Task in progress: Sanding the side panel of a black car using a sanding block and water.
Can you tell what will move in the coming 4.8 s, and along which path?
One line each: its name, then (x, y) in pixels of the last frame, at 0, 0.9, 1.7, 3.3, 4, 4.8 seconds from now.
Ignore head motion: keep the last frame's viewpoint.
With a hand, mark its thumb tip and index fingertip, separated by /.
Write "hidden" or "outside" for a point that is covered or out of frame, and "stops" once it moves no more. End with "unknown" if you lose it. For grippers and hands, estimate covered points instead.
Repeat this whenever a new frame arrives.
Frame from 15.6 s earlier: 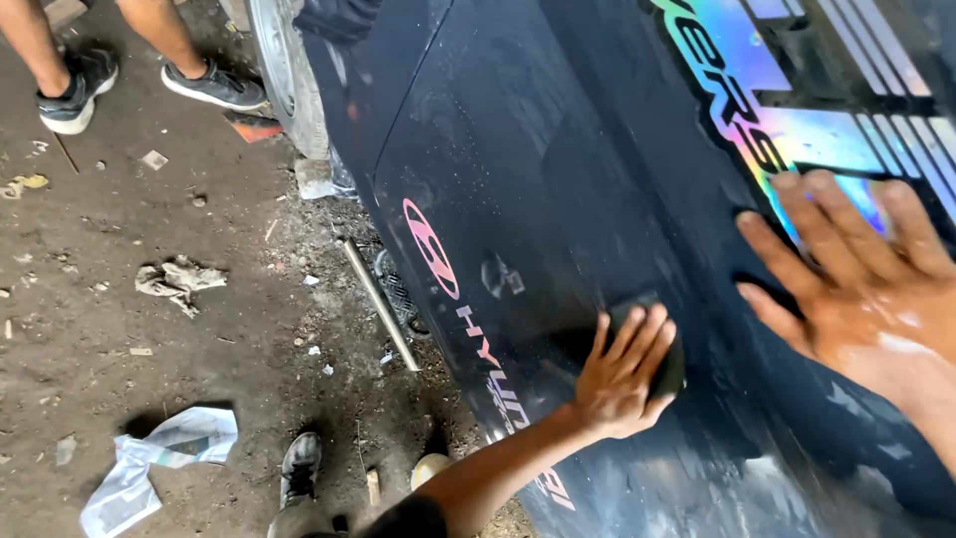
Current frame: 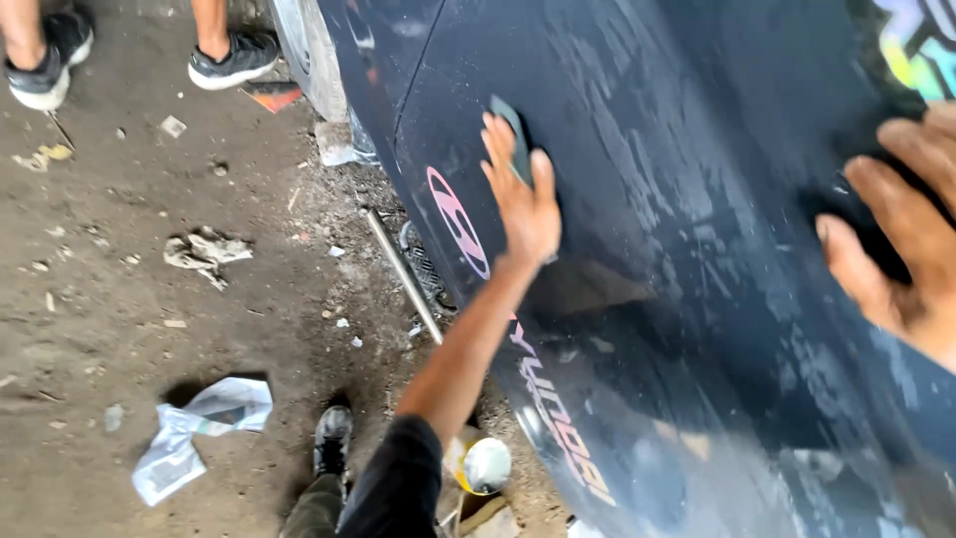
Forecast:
dark green sandpaper block: (514, 142) (512, 426) (909, 491) (727, 499) (680, 487) (677, 496)
left hand: (559, 171)/(518, 129) (490, 416)/(496, 414) (661, 42)/outside (636, 51)/outside (606, 38)/outside (613, 37)/outside
right hand: (838, 218)/(867, 159) (515, 432)/(526, 413) (884, 456)/(903, 512) (754, 496)/(735, 505) (708, 494)/(688, 468) (702, 499)/(689, 472)

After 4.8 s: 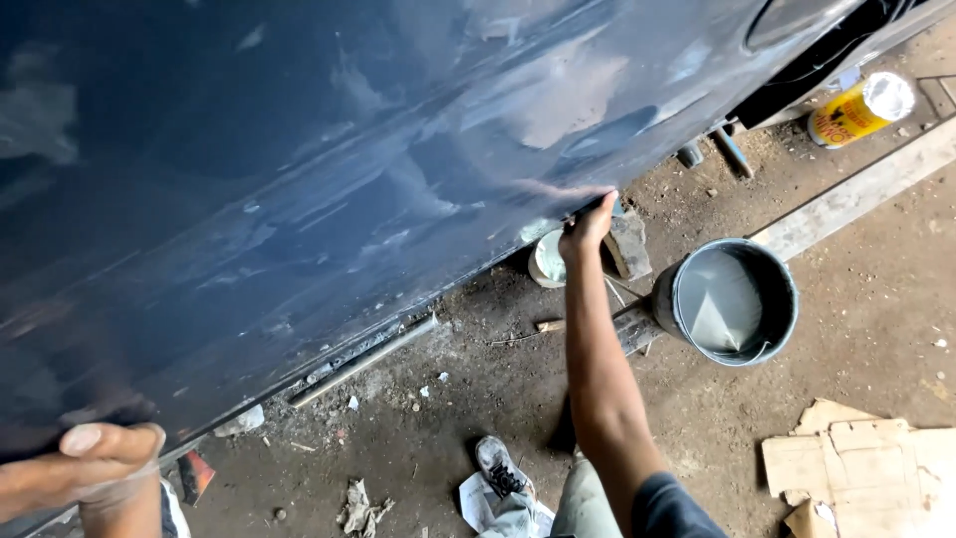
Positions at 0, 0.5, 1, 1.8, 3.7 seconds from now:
dark green sandpaper block: (614, 208) (635, 193) (594, 158) (668, 163) (564, 191)
left hand: (110, 415)/(17, 442) (98, 403)/(24, 431) (109, 385)/outside (128, 393)/(7, 399) (94, 401)/outside
right hand: (617, 191)/(594, 184) (646, 173)/(623, 164) (601, 160)/(635, 135) (666, 148)/(649, 141) (565, 172)/(623, 152)

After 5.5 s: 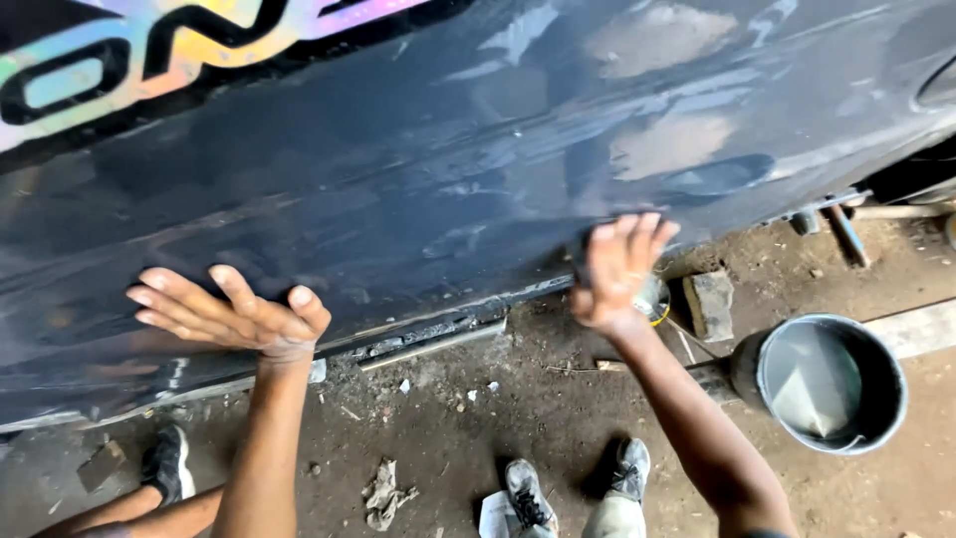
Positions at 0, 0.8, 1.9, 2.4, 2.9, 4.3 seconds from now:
dark green sandpaper block: (609, 247) (704, 185) (715, 182) (728, 284) (764, 280) (618, 363)
left hand: (286, 286)/(210, 263) (260, 275)/(184, 252) (272, 250)/(202, 226) (307, 311)/(262, 329) (478, 284)/(412, 298) (620, 370)/(599, 325)
right hand: (588, 285)/(602, 224) (657, 179)/(711, 138) (729, 155)/(782, 142) (738, 301)/(734, 281) (785, 284)/(769, 266) (641, 354)/(652, 319)

